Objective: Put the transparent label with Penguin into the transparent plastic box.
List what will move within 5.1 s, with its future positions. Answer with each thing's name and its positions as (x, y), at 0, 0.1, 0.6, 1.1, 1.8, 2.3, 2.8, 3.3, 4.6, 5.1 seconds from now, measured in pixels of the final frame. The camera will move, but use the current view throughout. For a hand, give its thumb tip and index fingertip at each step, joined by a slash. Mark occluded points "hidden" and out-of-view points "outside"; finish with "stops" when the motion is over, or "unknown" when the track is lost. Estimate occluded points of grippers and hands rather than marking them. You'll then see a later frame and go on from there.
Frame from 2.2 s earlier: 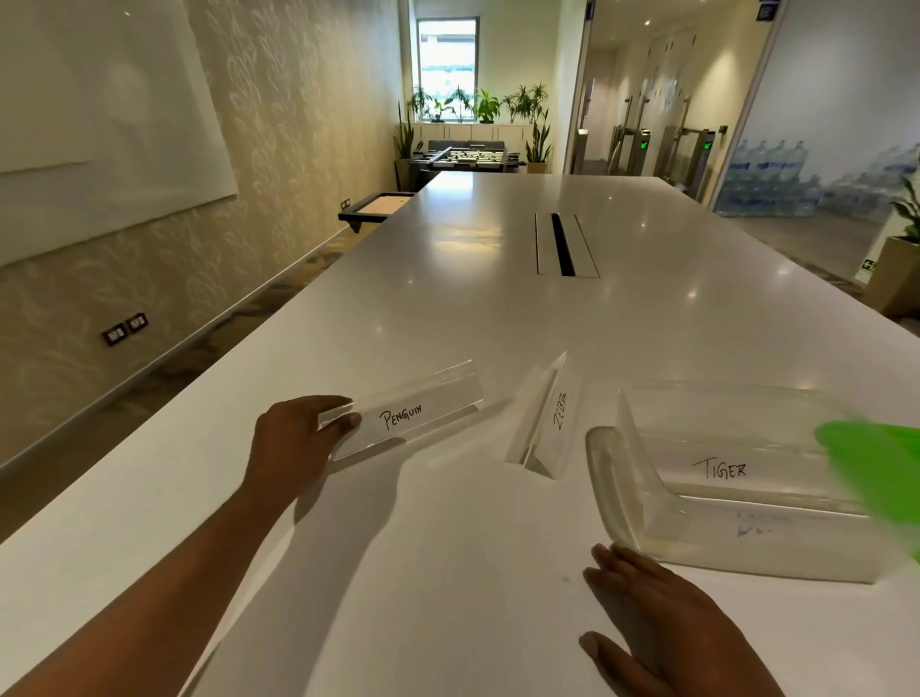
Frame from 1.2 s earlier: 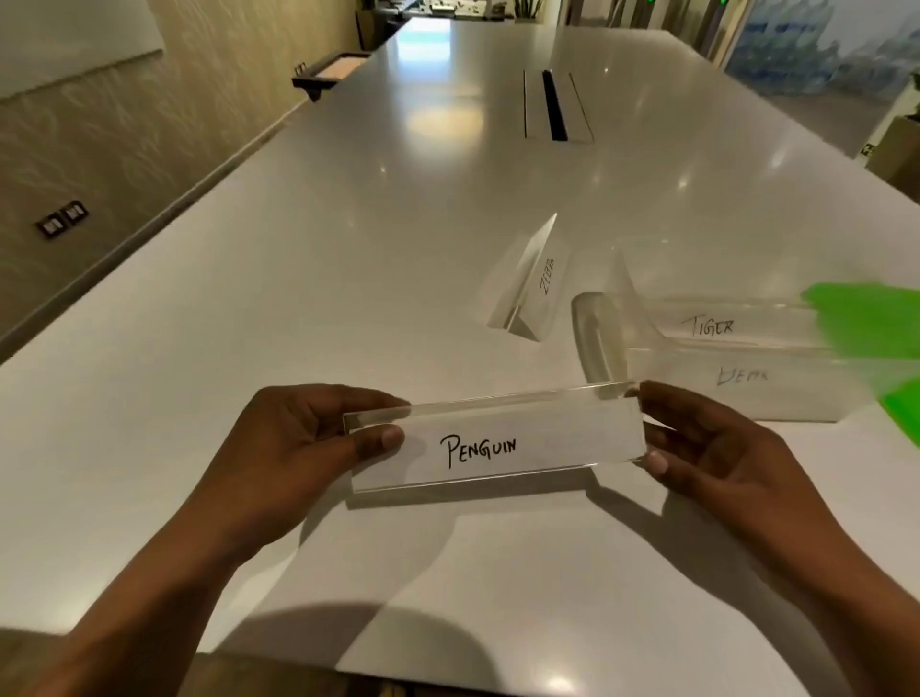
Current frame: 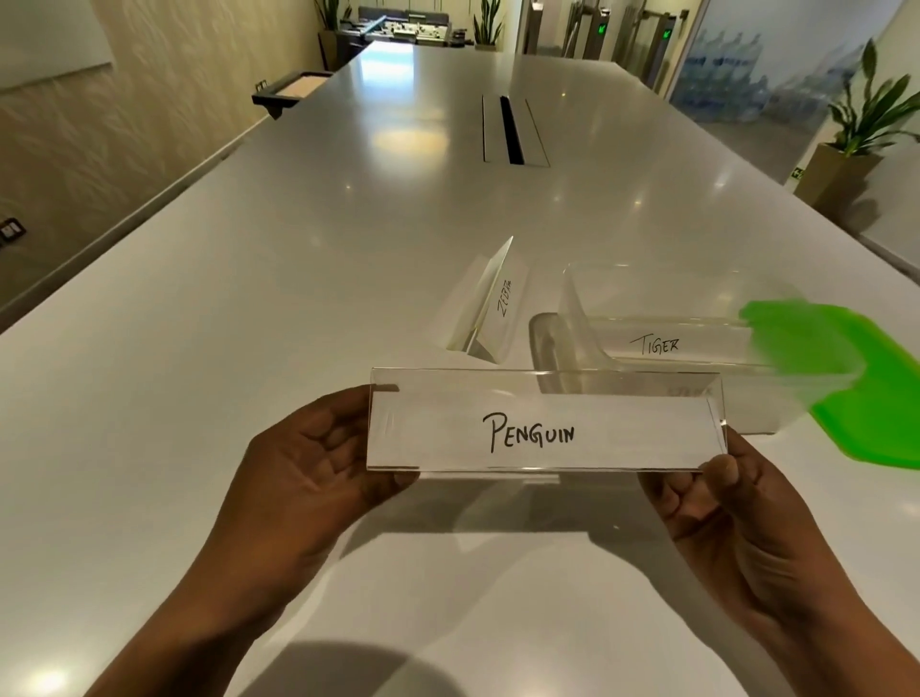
transparent Penguin label: (546, 424) (550, 421) (554, 414) (553, 418) (549, 412) (592, 444) (625, 397) (692, 274) (668, 328) (668, 332)
left hand: (422, 492)/(401, 387) (422, 497)/(401, 382) (422, 473)/(403, 364) (420, 472)/(402, 373) (415, 451)/(401, 357) (475, 487)/(449, 381) (472, 466)/(435, 339) (426, 443)/(395, 381) stops
right hand: (731, 478)/(660, 409) (744, 478)/(664, 404) (763, 479)/(679, 396) (754, 491)/(677, 402) (757, 473)/(658, 388) (663, 489)/(623, 364) (660, 474)/(629, 350) (717, 332)/(698, 245) (670, 358)/(651, 311) (665, 355)/(644, 308)

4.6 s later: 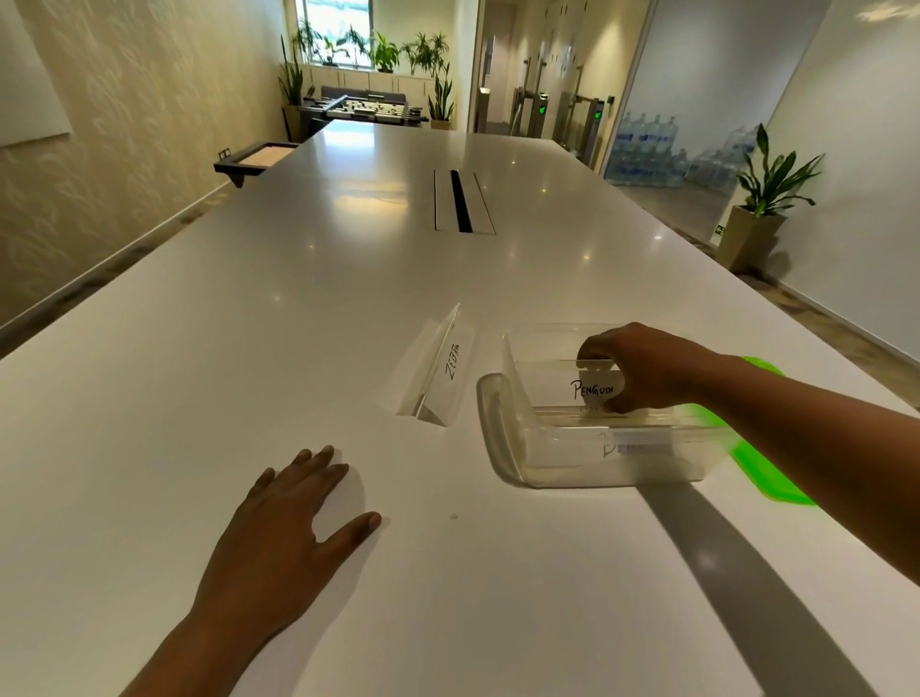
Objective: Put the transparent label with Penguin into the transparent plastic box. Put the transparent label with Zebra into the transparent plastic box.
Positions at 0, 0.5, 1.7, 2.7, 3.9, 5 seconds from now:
transparent Zebra label: (444, 366) (444, 366) (444, 366) (443, 357) (318, 437) (400, 524)
left hand: (372, 515)/(347, 455) (372, 514)/(347, 454) (371, 507)/(347, 454) (449, 383)/(430, 389) (252, 468)/(260, 436) (294, 518)/(317, 464)
right hand: (604, 413)/(584, 370) (600, 410)/(578, 367) (469, 580)/(466, 507) (470, 585)/(470, 522) (465, 589)/(461, 515) (539, 564)/(512, 482)

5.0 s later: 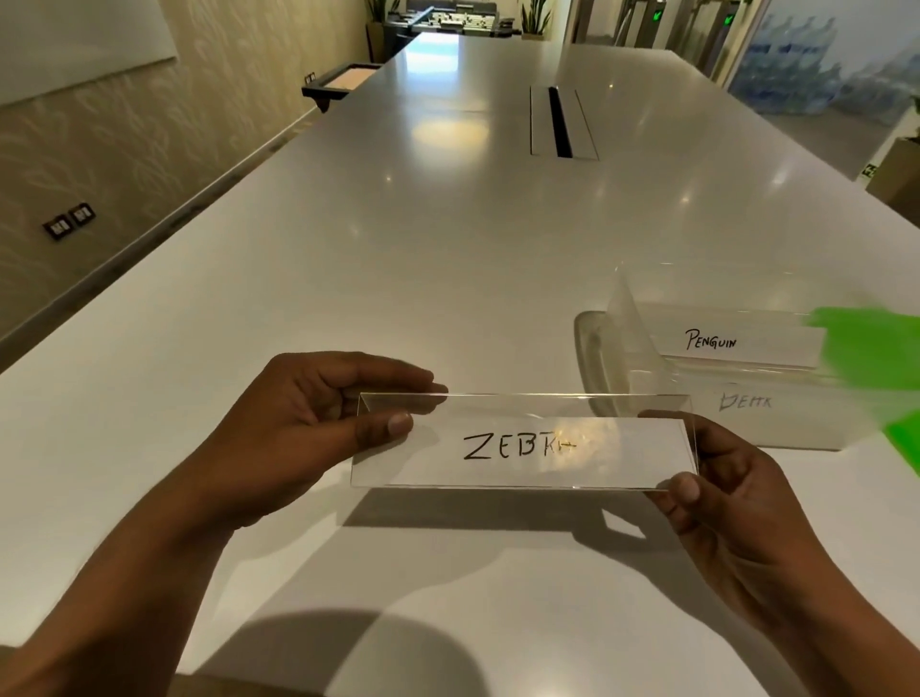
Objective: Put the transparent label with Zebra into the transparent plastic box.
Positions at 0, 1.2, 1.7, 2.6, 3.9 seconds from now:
transparent Zebra label: (525, 443) (571, 415) (574, 416) (607, 440) (778, 315)
left hand: (410, 423)/(433, 374) (461, 464)/(446, 369) (465, 465)/(449, 368) (518, 485)/(495, 383) (526, 455)/(492, 371)
right hand: (673, 506)/(632, 420) (763, 467)/(685, 388) (763, 482)/(684, 393) (860, 435)/(763, 321) (789, 379)/(769, 268)

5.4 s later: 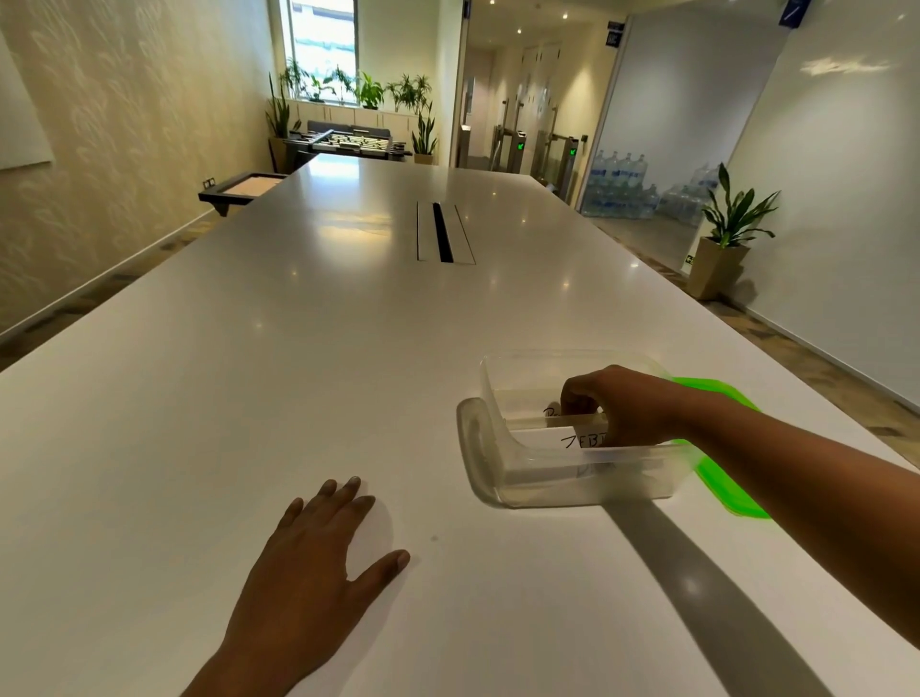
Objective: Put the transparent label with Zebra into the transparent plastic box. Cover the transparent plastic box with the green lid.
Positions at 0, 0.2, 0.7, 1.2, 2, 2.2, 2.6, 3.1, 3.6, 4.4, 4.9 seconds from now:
transparent Zebra label: (589, 438) (589, 440) (591, 459) stops
green plastic lid: (730, 448) (730, 448) (730, 448) (730, 448) (730, 448) (730, 448) (730, 448) (730, 448) (730, 448) (773, 319) (696, 280)
left hand: (400, 553)/(374, 478) (399, 551)/(374, 479) (400, 551)/(373, 480) (400, 551)/(373, 478) (405, 550)/(371, 487) (407, 549)/(369, 486) (409, 549)/(371, 488) (402, 563)/(379, 499) (478, 499)/(466, 449) (523, 397)/(507, 347) (575, 258)/(560, 280)
right hand: (588, 447)/(572, 420) (587, 447)/(572, 420) (575, 440)/(575, 413) (553, 418)/(555, 398) (504, 612)/(482, 552) (506, 614)/(485, 556) (511, 613)/(490, 559) (541, 575)/(531, 552) (731, 465)/(739, 458) (801, 388)/(798, 386) (850, 222)/(827, 227)

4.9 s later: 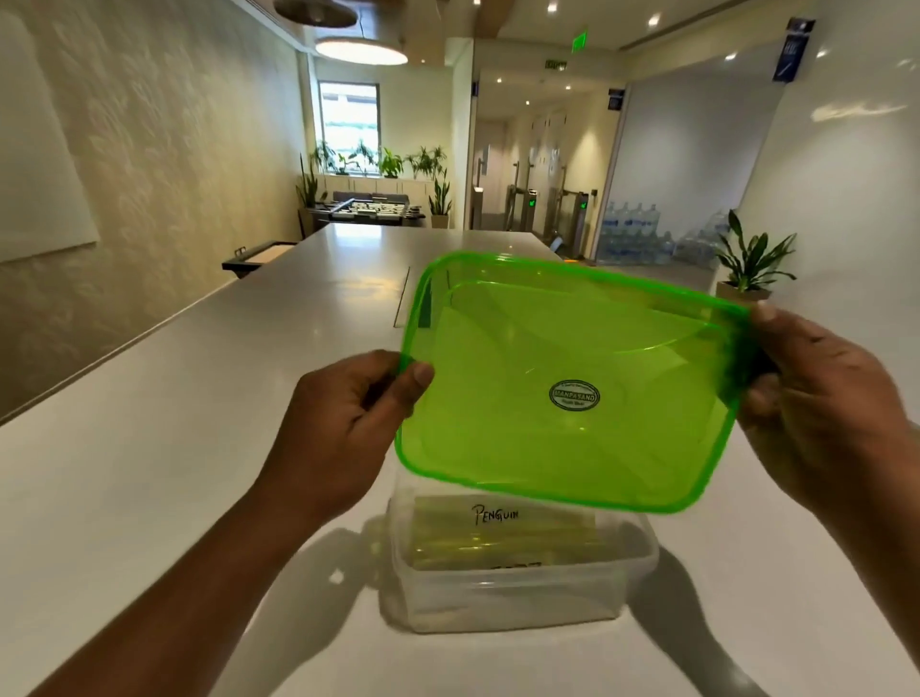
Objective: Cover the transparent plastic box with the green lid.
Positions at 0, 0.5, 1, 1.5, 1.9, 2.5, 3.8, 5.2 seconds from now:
green plastic lid: (572, 384) (530, 471) (524, 492) (525, 495) (525, 499) (528, 510) stops
left hand: (426, 366)/(429, 383) (419, 437)/(408, 436) (414, 466)/(397, 468) (411, 472)/(408, 477) (413, 484)/(416, 473) (416, 510)/(432, 518) (435, 514)/(395, 605) (427, 434)/(426, 469)
right hand: (754, 310)/(728, 316) (608, 427)/(608, 407) (591, 455)/(596, 432) (593, 462)/(589, 479) (594, 469)/(586, 481) (607, 496)/(603, 505) (623, 499)/(648, 548) (596, 434)/(596, 467)

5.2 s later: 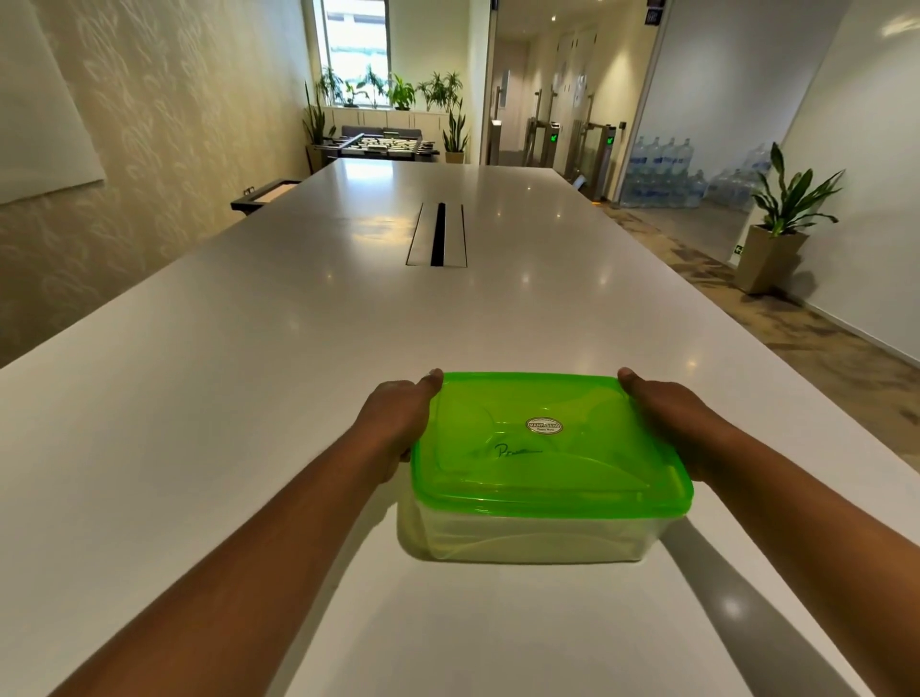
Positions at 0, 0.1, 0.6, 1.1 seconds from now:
left hand: (440, 364)/(438, 400) (438, 364)/(432, 405) (439, 458)/(434, 542) (441, 453)/(447, 521)
right hand: (616, 367)/(614, 401) (617, 369)/(616, 406) (652, 458)/(672, 504) (656, 448)/(675, 495)

